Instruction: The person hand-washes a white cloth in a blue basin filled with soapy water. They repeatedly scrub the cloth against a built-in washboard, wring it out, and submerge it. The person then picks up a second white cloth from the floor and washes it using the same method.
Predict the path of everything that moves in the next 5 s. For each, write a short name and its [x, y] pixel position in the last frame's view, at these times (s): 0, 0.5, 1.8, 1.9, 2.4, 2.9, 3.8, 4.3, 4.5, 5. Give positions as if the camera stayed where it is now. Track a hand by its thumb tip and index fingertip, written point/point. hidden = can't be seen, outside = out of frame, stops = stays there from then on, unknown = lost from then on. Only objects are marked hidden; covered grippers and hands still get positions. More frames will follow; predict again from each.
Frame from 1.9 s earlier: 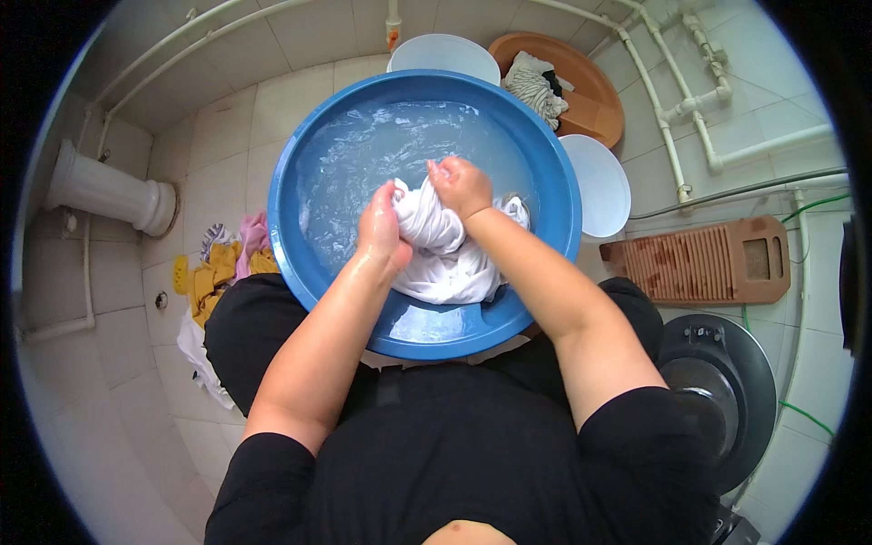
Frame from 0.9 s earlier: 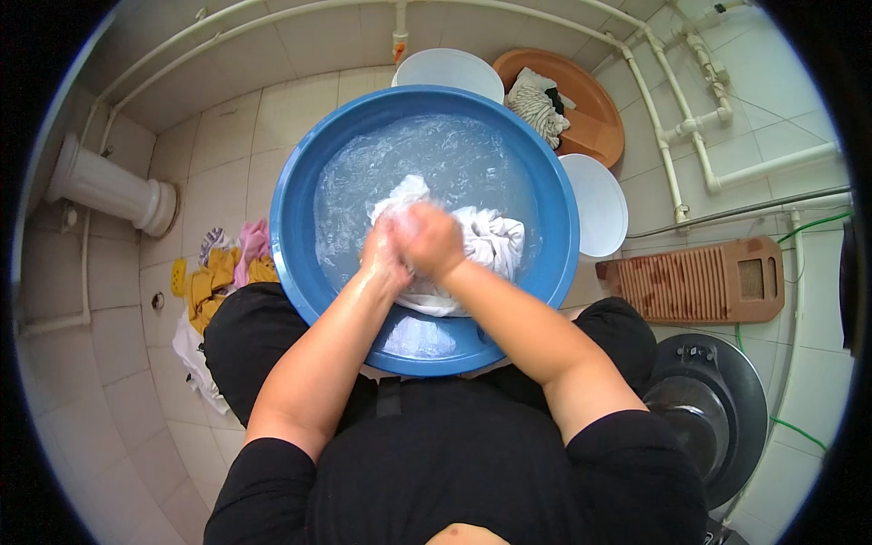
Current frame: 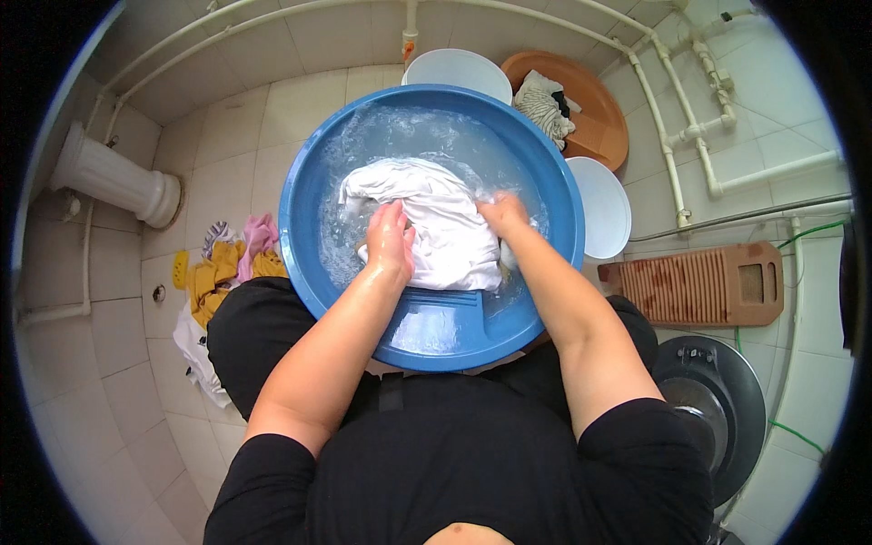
white cloth with tan trim: [433, 225] [416, 210] [414, 205] [423, 218] [426, 206] [432, 184] [504, 85] [443, 156] [430, 161] [446, 158]
left hand: [392, 201]/[389, 203] [392, 202]/[423, 201] [391, 190]/[422, 184] [392, 198]/[422, 192] [397, 204]/[422, 215] [422, 214]/[415, 203] [444, 249]/[432, 224] [447, 277]/[442, 242] stops
right hand: [471, 202]/[489, 204] [392, 260]/[405, 249] [396, 255]/[396, 235] [377, 286]/[384, 268] [398, 234]/[405, 235] [444, 211]/[474, 173] [598, 38]/[617, 9] [486, 132]/[475, 99] [451, 217]/[432, 175] [473, 200]/[481, 171]

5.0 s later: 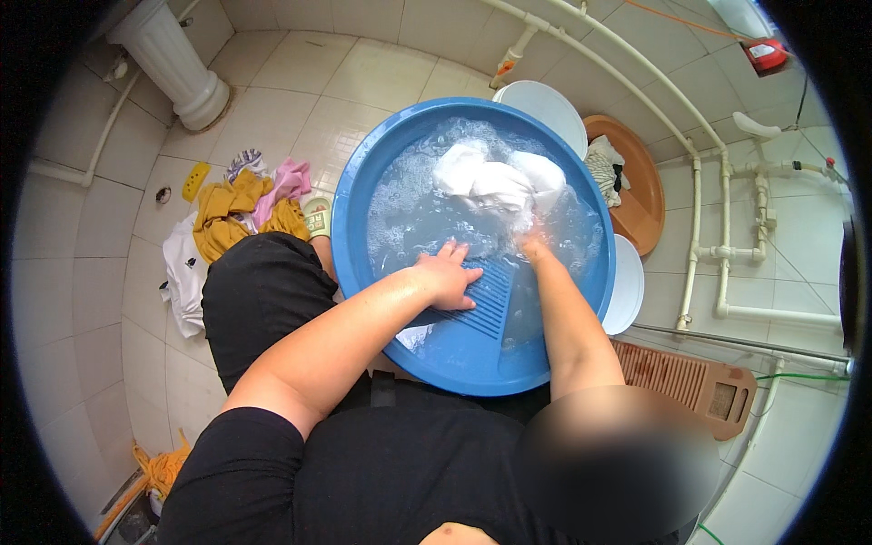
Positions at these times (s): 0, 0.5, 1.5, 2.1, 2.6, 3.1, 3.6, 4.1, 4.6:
white cloth with tan trim: [500, 184] [529, 209] [532, 261] [499, 275] [481, 285] [466, 265] [466, 292] [466, 280] [461, 299]
left hand: [471, 305]/[479, 271] [483, 247]/[479, 207] [533, 286]/[551, 258] [479, 217]/[487, 207] [476, 272]/[489, 232] [480, 220]/[468, 220] [472, 261]/[463, 256] [475, 218]/[472, 231] [476, 273]/[464, 268]
right hand: [509, 234]/[526, 210] [574, 227]/[571, 200] [573, 233]/[524, 214] [538, 246]/[507, 235] [481, 292]/[490, 289] [479, 226]/[491, 224] [475, 274]/[485, 264] [482, 255]/[480, 248] [462, 301]/[476, 285]

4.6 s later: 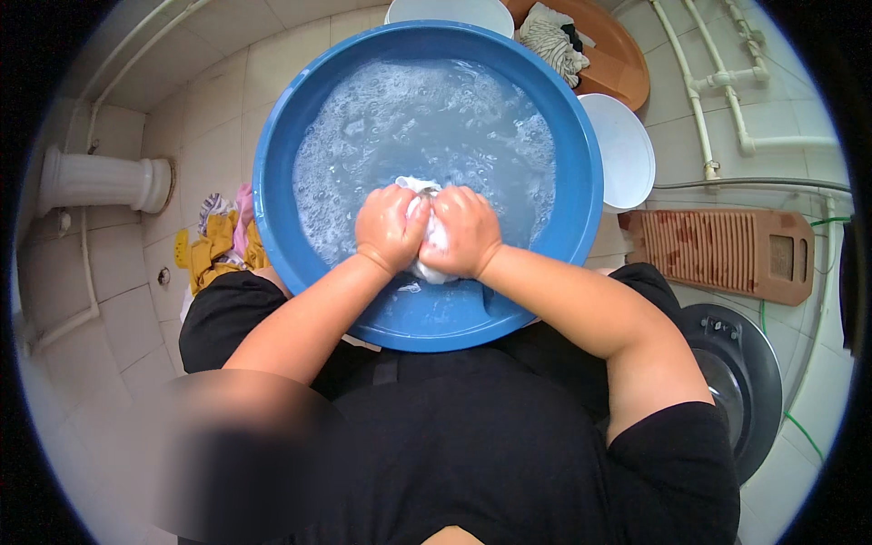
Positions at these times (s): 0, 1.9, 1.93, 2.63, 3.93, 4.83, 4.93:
white cloth with tan trim: [425, 238] [413, 164] [416, 168] [402, 227] [434, 178] [416, 156] [434, 159]
left hand: [426, 205]/[417, 204] [402, 166]/[389, 142] [404, 170]/[395, 147] [431, 233]/[434, 200] [397, 159]/[382, 153] [404, 158]/[392, 137] [428, 172]/[420, 140]
right hand: [426, 240]/[434, 217] [454, 133]/[465, 132] [458, 129]/[469, 127] [437, 233]/[444, 208] [498, 119]/[491, 131] [471, 125]/[474, 129] [481, 113]/[483, 128]

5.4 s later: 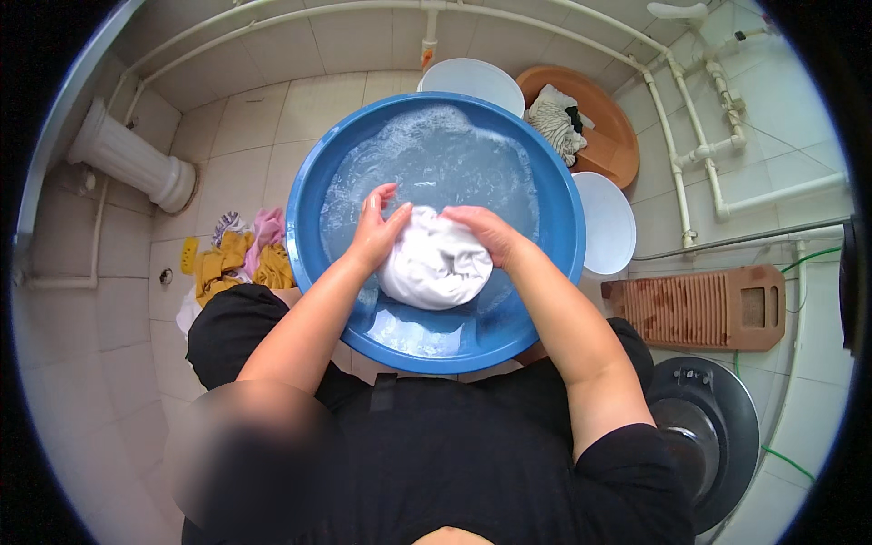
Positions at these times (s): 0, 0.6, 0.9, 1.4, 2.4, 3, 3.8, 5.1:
white cloth with tan trim: [435, 259] [438, 283] [431, 252] [433, 267] [435, 270] [434, 291] [442, 276] [440, 220]
left hand: [412, 214]/[404, 194] [441, 244]/[433, 237] [431, 210]/[418, 210] [436, 224]/[426, 226] [439, 295]/[425, 255] [434, 269]/[426, 268] [430, 230]/[427, 237] [334, 220]/[340, 218]
right hand: [448, 210]/[434, 221] [446, 251]/[453, 244] [439, 214]/[452, 215] [434, 241]/[445, 232] [434, 298]/[444, 255] [432, 283]/[442, 271] [440, 282]/[453, 241] [526, 214]/[541, 199]

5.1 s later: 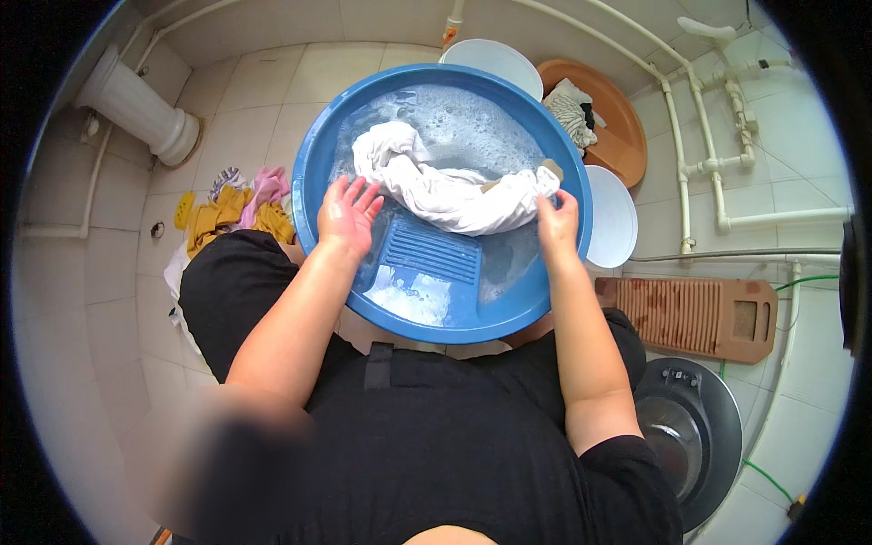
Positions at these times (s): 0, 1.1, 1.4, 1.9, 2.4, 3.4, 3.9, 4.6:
white cloth with tan trim: [447, 191] [451, 161] [437, 184] [407, 169] [399, 184] [400, 169] [389, 166] [421, 166]
left hand: [341, 178]/[346, 178] [436, 193]/[433, 188] [401, 159]/[422, 159] [452, 190]/[451, 182] [423, 247]/[423, 238] [423, 219]/[420, 213] [421, 205]/[416, 195] [406, 224]/[411, 173]
right hand: [534, 195]/[550, 182] [500, 156]/[480, 154] [472, 177]/[460, 176] [429, 239]/[429, 215] [434, 262]/[442, 248] [443, 218]/[451, 216] [448, 199]/[456, 201] [487, 180]/[501, 165]

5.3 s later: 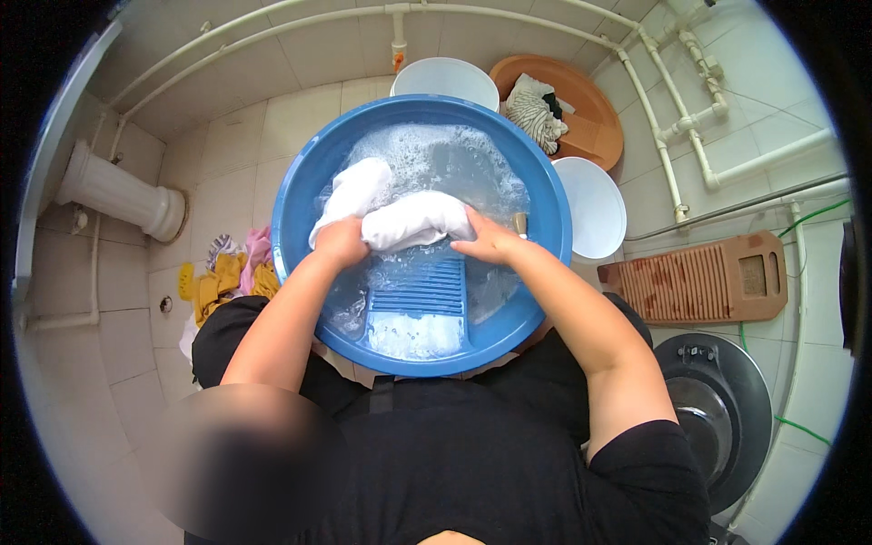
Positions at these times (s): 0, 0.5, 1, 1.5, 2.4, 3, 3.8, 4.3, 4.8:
white cloth with tan trim: [395, 214] [429, 197] [414, 171] [409, 205] [427, 247] [405, 237] [565, 119] stops
left hand: [368, 244]/[362, 226] [423, 231]/[432, 187] [351, 193]/[383, 185] [363, 207]/[372, 184] [391, 220]/[415, 220] [351, 201]/[397, 207] [395, 219]/[412, 222] [370, 189]/[368, 168] [196, 340]/[201, 335]
right hand: [455, 248]/[471, 204] [437, 219]/[461, 184] [455, 185]/[464, 165] [463, 226]/[427, 225] [426, 248]/[438, 240] [443, 209]/[430, 214] [468, 163]/[452, 170] [412, 229]/[409, 192] [414, 269]/[402, 247]

